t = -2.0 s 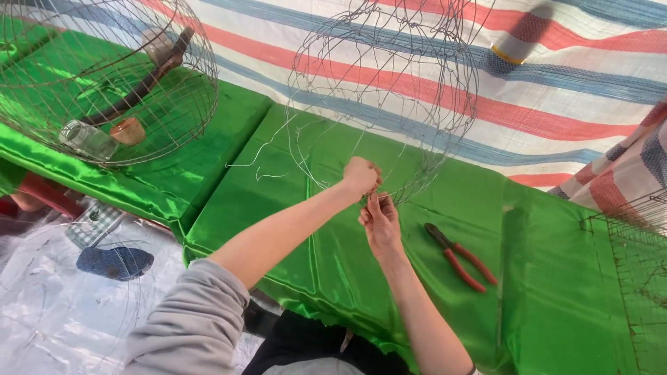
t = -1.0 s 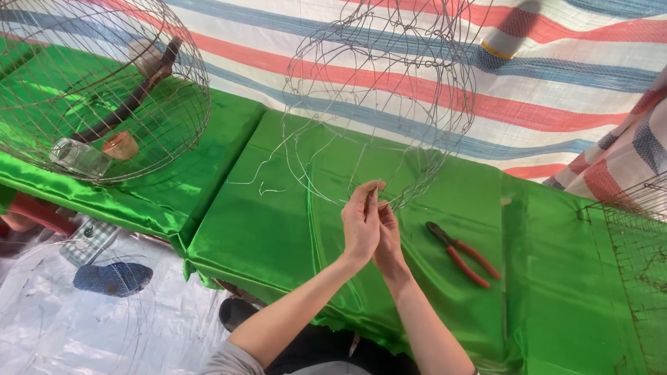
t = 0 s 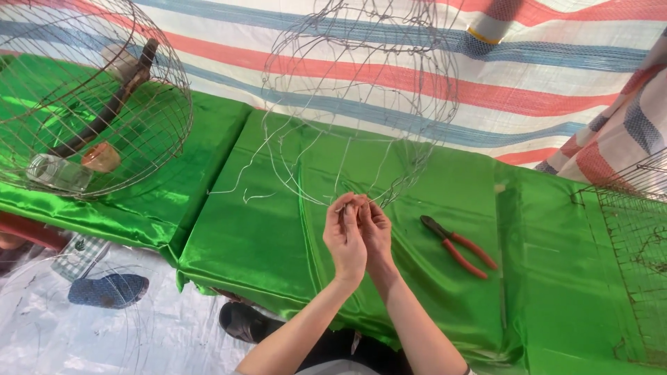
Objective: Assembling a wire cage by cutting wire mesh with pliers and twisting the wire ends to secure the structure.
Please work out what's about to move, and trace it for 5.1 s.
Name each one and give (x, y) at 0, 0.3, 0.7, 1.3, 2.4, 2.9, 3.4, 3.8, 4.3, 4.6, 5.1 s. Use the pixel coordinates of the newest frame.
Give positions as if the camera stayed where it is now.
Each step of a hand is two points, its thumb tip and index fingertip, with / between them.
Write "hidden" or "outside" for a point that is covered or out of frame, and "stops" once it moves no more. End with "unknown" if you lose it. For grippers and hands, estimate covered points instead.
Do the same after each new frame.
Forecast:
unfinished silver wire cage: (361, 96) (359, 98) (354, 99) (357, 95) (358, 95) (359, 94) (357, 95) (358, 92) (359, 84) stops
left hand: (348, 209)/(354, 196) (362, 239)/(366, 226) (344, 224)/(356, 216) (379, 200)/(366, 210) (370, 195)/(365, 203) (367, 192)/(368, 190) (366, 189)/(367, 195) (371, 186)/(370, 193) (362, 190)/(367, 188) (359, 225)/(373, 202) (356, 213)/(362, 205)
right hand: (362, 203)/(356, 195) (358, 208)/(350, 198) (355, 208)/(353, 194) (365, 195)/(355, 191) (363, 200)/(360, 218) (369, 214)/(365, 217) (367, 231)/(370, 244) (353, 218)/(360, 221) (348, 217)/(350, 216) (354, 218)/(352, 195) (355, 199)/(357, 188)

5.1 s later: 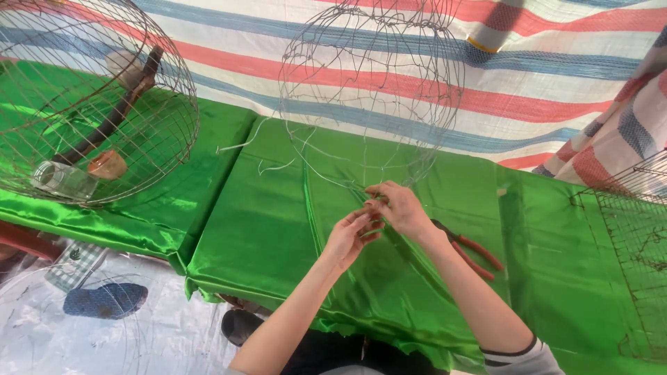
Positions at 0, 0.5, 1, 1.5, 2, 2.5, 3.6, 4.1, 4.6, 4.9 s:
right hand: (366, 204)/(368, 193) (374, 193)/(368, 198) (373, 203)/(369, 197) (375, 214)/(368, 200) (373, 213)/(369, 204) (372, 213)/(373, 201) (379, 199)/(413, 173) (371, 200)/(371, 192) stops

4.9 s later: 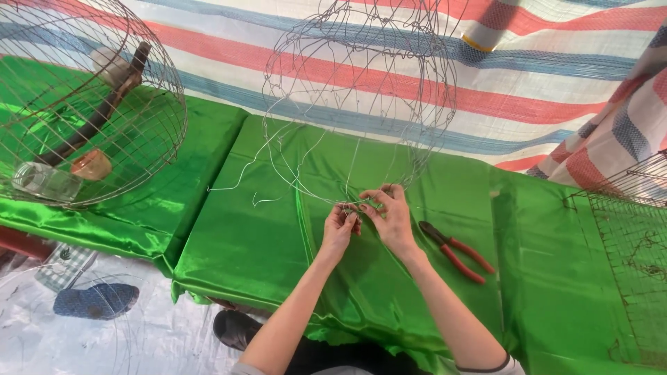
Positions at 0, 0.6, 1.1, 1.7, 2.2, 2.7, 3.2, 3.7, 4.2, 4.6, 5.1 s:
left hand: (355, 212)/(354, 208) (354, 212)/(353, 207) (356, 212)/(354, 207) (357, 212)/(354, 205) (358, 210)/(354, 204) (356, 210)/(352, 203) (359, 211)/(354, 201) (348, 200)/(350, 188) (353, 189)/(352, 183) (351, 187)/(366, 182) (365, 191)/(369, 189)
right hand: (361, 205)/(361, 196) (404, 208)/(397, 201) (370, 203)/(365, 192) (364, 196)/(358, 195) (363, 195)/(357, 195) (362, 192)/(354, 192) (363, 189)/(354, 193) (361, 209)/(355, 199) (365, 209)/(352, 201) stops

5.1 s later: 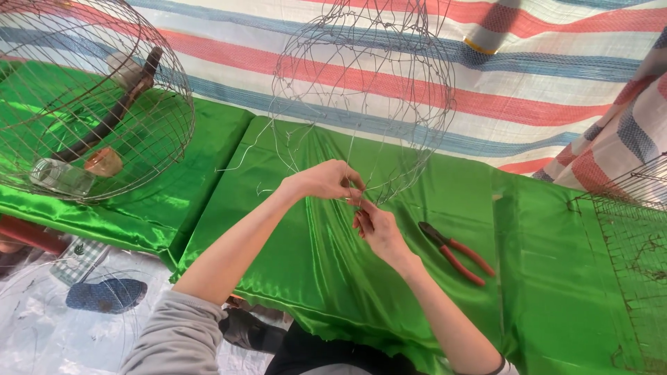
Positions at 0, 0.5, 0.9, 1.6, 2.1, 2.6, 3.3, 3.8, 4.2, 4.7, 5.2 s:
left hand: (361, 196)/(365, 194) (364, 196)/(364, 192) (355, 197)/(354, 192) (352, 197)/(354, 196) (353, 198)/(354, 197) (350, 196)/(351, 190) (353, 196)/(353, 186) (350, 216)/(352, 215) (353, 201)/(355, 198) stops
right hand: (362, 216)/(350, 206) (372, 195)/(374, 183) (363, 189)/(366, 193) (359, 203)/(357, 194) (358, 204)/(357, 200) (360, 205)/(360, 201) (363, 204)/(362, 201) (366, 203)/(365, 200) (366, 197)/(367, 192) (365, 195)/(366, 192) (364, 192)/(367, 182)

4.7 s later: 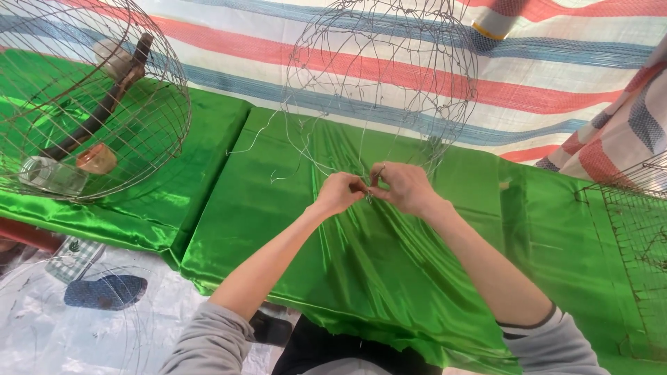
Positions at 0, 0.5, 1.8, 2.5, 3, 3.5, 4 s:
right hand: (373, 190)/(374, 186) (372, 187)/(375, 176) (370, 206)/(367, 194) (368, 197)/(368, 204) (370, 195)/(361, 195) (378, 190)/(367, 184) (394, 211)/(387, 202)

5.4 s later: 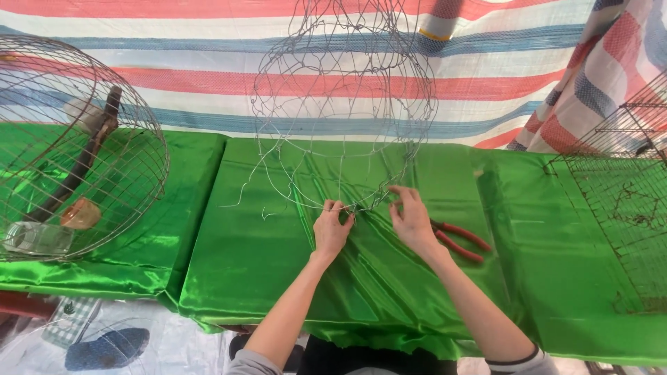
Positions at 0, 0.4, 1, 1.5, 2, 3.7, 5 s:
unfinished silver wire cage: (344, 102) (342, 106) (338, 114) (360, 109) (354, 115) (357, 158) (392, 223)
left hand: (353, 218)/(347, 213) (351, 218)/(346, 213) (346, 197)/(340, 198) (361, 218)/(354, 217) (361, 224)/(357, 216) (372, 289)/(364, 260) outside
right hand: (389, 207)/(388, 189) (386, 238)/(377, 226) (403, 320)/(394, 312) (384, 135)/(419, 90) (368, 93)/(414, 49) (413, 147)/(442, 113) (638, 270)/(602, 247)

